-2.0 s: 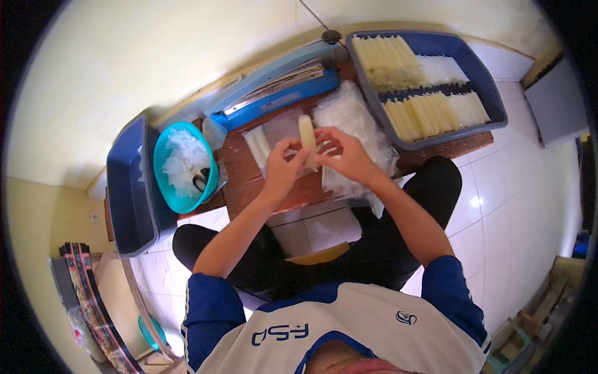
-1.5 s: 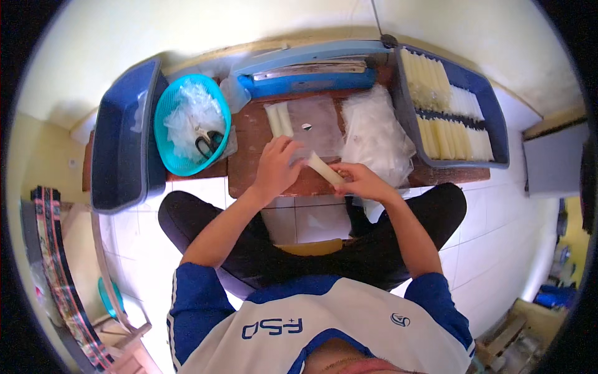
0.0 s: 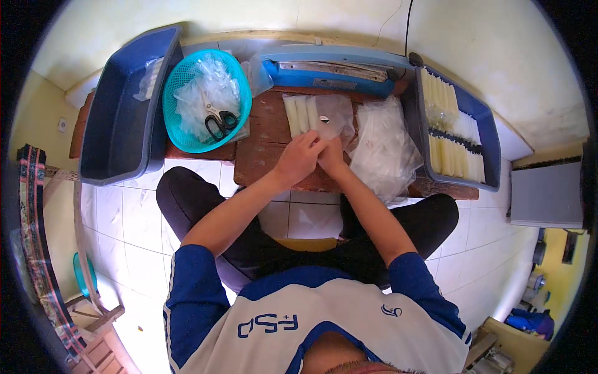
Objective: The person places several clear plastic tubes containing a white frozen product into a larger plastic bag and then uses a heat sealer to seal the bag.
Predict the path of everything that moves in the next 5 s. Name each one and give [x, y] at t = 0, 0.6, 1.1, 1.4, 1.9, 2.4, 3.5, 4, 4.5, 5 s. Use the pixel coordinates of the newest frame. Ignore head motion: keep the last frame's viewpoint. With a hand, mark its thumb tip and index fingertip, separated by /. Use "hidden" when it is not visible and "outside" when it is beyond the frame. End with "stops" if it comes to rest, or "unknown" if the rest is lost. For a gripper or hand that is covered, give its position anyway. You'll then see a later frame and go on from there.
pale frozen ice tube: hidden hidden hidden hidden hidden [443, 156] [391, 141] [343, 175] [323, 139] [322, 113]
left hand: [315, 151]/[324, 144] [314, 154]/[328, 141] [315, 155]/[325, 144] [328, 159]/[333, 151] [412, 149]/[416, 143] [432, 148]/[443, 142] [374, 149]/[373, 132] [314, 151]/[318, 137] [320, 143]/[319, 136] [320, 140]/[318, 135]
right hand: [310, 142]/[310, 130] [309, 143]/[314, 117] [308, 139]/[314, 115] [324, 155]/[326, 135] [428, 151]/[431, 151] [440, 167]/[446, 165] [378, 147]/[382, 134] [342, 192]/[340, 181] [320, 160]/[325, 149] [317, 136]/[319, 126]

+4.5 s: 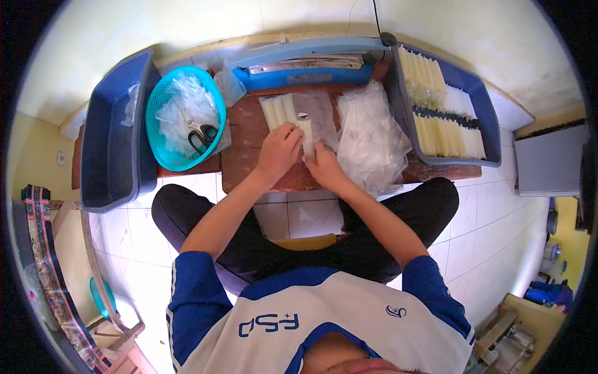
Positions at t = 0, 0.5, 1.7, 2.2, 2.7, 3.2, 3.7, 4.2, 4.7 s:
pale frozen ice tube: [306, 137] [303, 111] stops
pale frozen ice tube: hidden hidden hidden hidden hidden [442, 133] [436, 124] [364, 131] [346, 144]
left hand: [302, 141]/[301, 135] [302, 139]/[299, 134] [304, 144]/[307, 138] [345, 136]/[344, 130] [427, 130]/[433, 124] [426, 126]/[435, 123] [424, 119]/[432, 110] [335, 146]/[335, 131] [310, 151]/[309, 136]
right hand: [307, 158]/[312, 146] [302, 134]/[303, 124] [310, 134]/[313, 112] [380, 138]/[384, 142] [440, 139]/[443, 138] [438, 146]/[443, 142] [433, 137]/[439, 129] [366, 139]/[372, 119] [340, 159]/[335, 142]

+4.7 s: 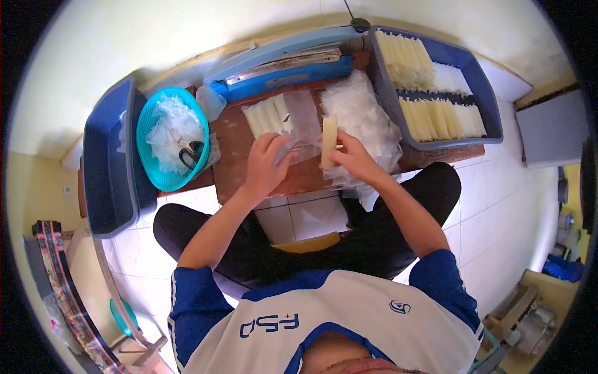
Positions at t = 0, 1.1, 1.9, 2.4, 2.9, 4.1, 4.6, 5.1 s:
pale frozen ice tube: [329, 142] [294, 111] [291, 109] stops
pale frozen ice tube: hidden hidden hidden hidden hidden [446, 93] [354, 102] [316, 174]
left hand: [294, 155]/[290, 139] [286, 142]/[288, 136] [286, 145]/[290, 140] [291, 149]/[294, 140] [371, 123]/[371, 116] [435, 101]/[434, 88] [347, 129]/[338, 112] [287, 146]/[289, 133]
right hand: [327, 157]/[320, 141] [292, 136]/[294, 122] [293, 130]/[295, 115] [300, 141]/[298, 125] [404, 116]/[408, 119] [443, 97]/[447, 93] [348, 115]/[348, 100] [331, 186]/[315, 166]

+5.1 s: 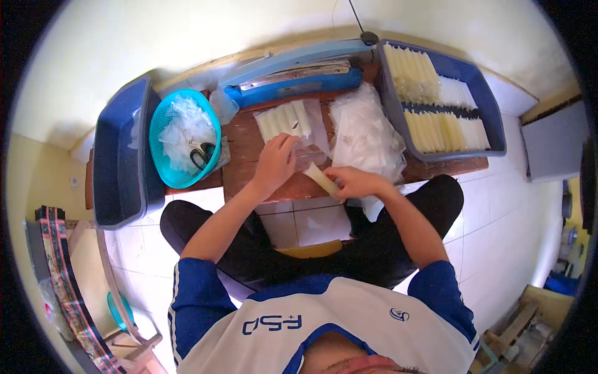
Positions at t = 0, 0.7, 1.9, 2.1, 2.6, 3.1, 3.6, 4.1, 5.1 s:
pale frozen ice tube: [322, 180] [309, 131] [312, 119] [310, 117] stops
pale frozen ice tube: hidden hidden hidden hidden hidden hidden [449, 126] [446, 124] [336, 137]
pale frozen ice tube: hidden hidden hidden hidden hidden hidden [443, 126] [441, 122] [308, 159]
left hand: [295, 152]/[298, 140] [291, 147]/[296, 141] [296, 155]/[303, 150] [296, 156]/[302, 150] [301, 155]/[306, 147] [405, 125]/[410, 118] [438, 125]/[447, 117] [437, 122]/[447, 110] [313, 135]/[310, 130]
right hand: [336, 193]/[322, 173] [310, 154]/[310, 143] [317, 145]/[317, 131] [314, 144]/[316, 124] [328, 160]/[330, 155] [438, 128]/[441, 129] [448, 135]/[457, 128] [446, 133]/[454, 128] [330, 147]/[336, 133]

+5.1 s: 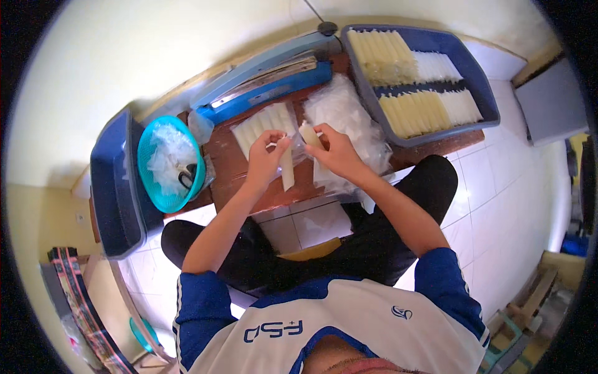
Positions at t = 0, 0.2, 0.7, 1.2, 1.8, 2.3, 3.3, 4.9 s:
pale frozen ice tube: [311, 137] [312, 158] [303, 166] [293, 142] [298, 131] [301, 130] [296, 119] [291, 114]
pale frozen ice tube: [287, 165] [262, 166] hidden hidden hidden hidden hidden hidden
left hand: [287, 140]/[285, 135] [270, 152]/[271, 149] [287, 152]/[280, 143] [285, 146]/[282, 143] [287, 150]/[286, 145] [286, 153]/[287, 148] [288, 162]/[291, 158] [270, 150]/[268, 136]
right hand: [307, 149]/[312, 133] [308, 157]/[312, 145] [311, 175]/[306, 162] [302, 166]/[295, 155] [302, 160]/[302, 157] [306, 158]/[307, 155] [305, 141]/[299, 122] [294, 137]/[288, 120]

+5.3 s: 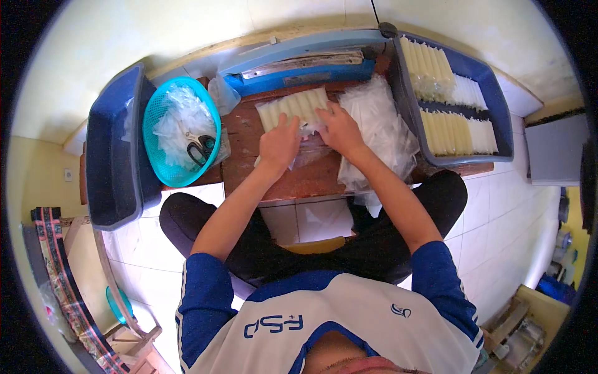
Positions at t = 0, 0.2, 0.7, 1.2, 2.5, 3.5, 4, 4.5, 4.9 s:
pale frozen ice tube: hidden hidden hidden [302, 142] [347, 94] stops
left hand: [298, 136]/[296, 122] [292, 144]/[286, 122] [288, 138]/[282, 118] [298, 102]/[302, 104] [314, 133]/[308, 113] [266, 164]/[267, 158] [272, 162]/[265, 159] [266, 156]/[264, 152] [268, 160]/[268, 154]
right hand: [321, 129]/[320, 111] [316, 130]/[315, 107] [316, 128]/[313, 109] [309, 153]/[311, 127] [344, 133]/[347, 122] [335, 158]/[335, 153] [338, 156]/[341, 150] [336, 151]/[335, 144] [336, 149]/[335, 143]

